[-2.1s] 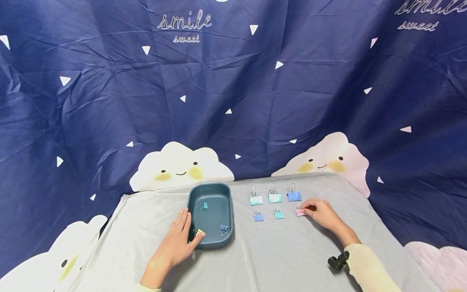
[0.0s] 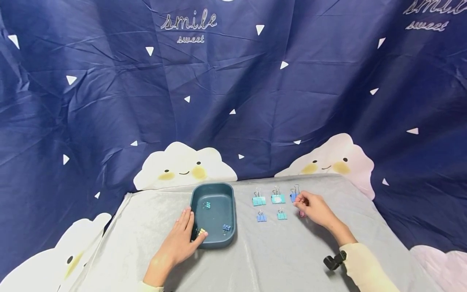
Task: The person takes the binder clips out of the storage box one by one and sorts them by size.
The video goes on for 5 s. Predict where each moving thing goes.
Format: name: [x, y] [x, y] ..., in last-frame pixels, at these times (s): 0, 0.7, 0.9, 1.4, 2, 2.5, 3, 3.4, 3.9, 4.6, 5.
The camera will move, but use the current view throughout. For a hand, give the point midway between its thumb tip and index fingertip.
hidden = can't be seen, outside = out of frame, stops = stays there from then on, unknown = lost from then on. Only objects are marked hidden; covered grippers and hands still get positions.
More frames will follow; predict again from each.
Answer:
small yellow binder clip: [201, 231] [201, 231] [201, 231] [201, 231] [201, 231] [201, 231] [202, 233] [204, 233] [206, 230] [212, 227] [217, 221]
right hand: [300, 204] [269, 202] [259, 202] [233, 205] [214, 214] [203, 227] [208, 237] [211, 235] [212, 233] [217, 226] [221, 220]

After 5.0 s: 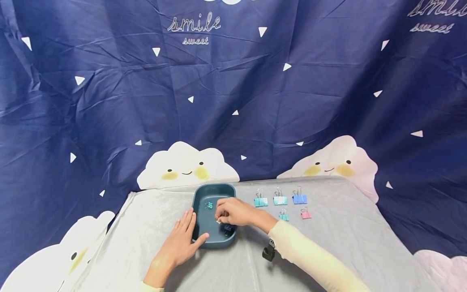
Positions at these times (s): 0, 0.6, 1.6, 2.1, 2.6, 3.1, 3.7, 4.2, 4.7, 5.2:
small yellow binder clip: [219, 221] [230, 213] [256, 215] [264, 223] [267, 232] [267, 237] stops
right hand: [223, 220] [235, 212] [261, 213] [269, 221] [271, 230] [271, 234] [274, 237] [273, 230] [259, 220] [236, 207]

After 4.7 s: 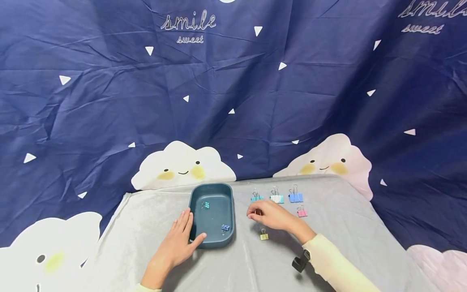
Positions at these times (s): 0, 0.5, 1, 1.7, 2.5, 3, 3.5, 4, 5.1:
small teal binder clip: [207, 205] [207, 205] [207, 205] [205, 204] [207, 212] [206, 210] [208, 209] [213, 207] [235, 207]
right hand: [254, 217] [231, 204] [211, 198] [207, 205] [212, 213] [211, 208] [213, 206] [219, 205] [240, 206]

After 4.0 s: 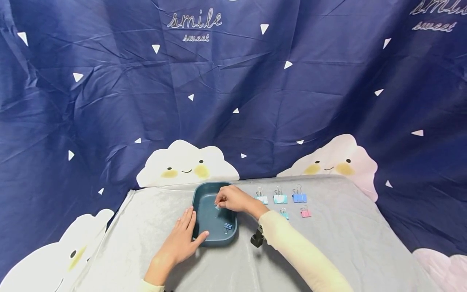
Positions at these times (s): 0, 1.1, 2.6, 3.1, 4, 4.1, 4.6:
small teal binder clip: [217, 208] [239, 208] [286, 223] [288, 232] stops
right hand: [223, 205] [244, 206] [293, 220] [295, 229] [293, 231] [293, 230] [289, 218]

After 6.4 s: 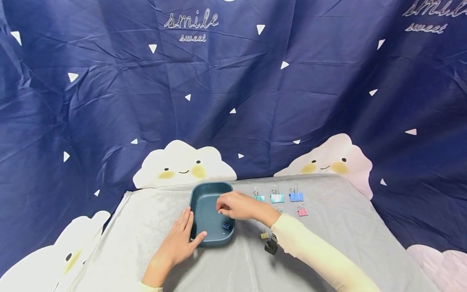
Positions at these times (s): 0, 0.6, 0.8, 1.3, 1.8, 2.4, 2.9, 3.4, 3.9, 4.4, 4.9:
small blue binder clip: [226, 226] [222, 226] [221, 226] [222, 230] [222, 230] [219, 228] [218, 224] [223, 214] [236, 208] [251, 205] [267, 203]
right hand: [224, 212] [224, 223] [227, 226] [229, 231] [229, 226] [225, 225] [224, 221] [229, 213] [241, 206] [255, 203] [272, 201]

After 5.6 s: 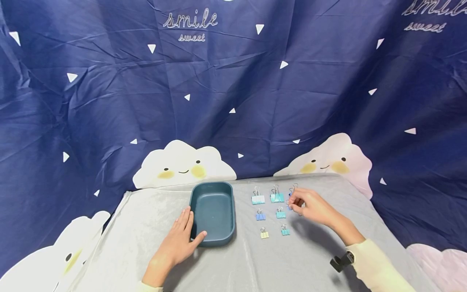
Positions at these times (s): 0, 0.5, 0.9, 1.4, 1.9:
small blue binder clip: [290, 208] [302, 217] [308, 224] [309, 228] [309, 228]
right hand: [295, 206] [307, 215] [313, 220] [315, 224] [315, 225]

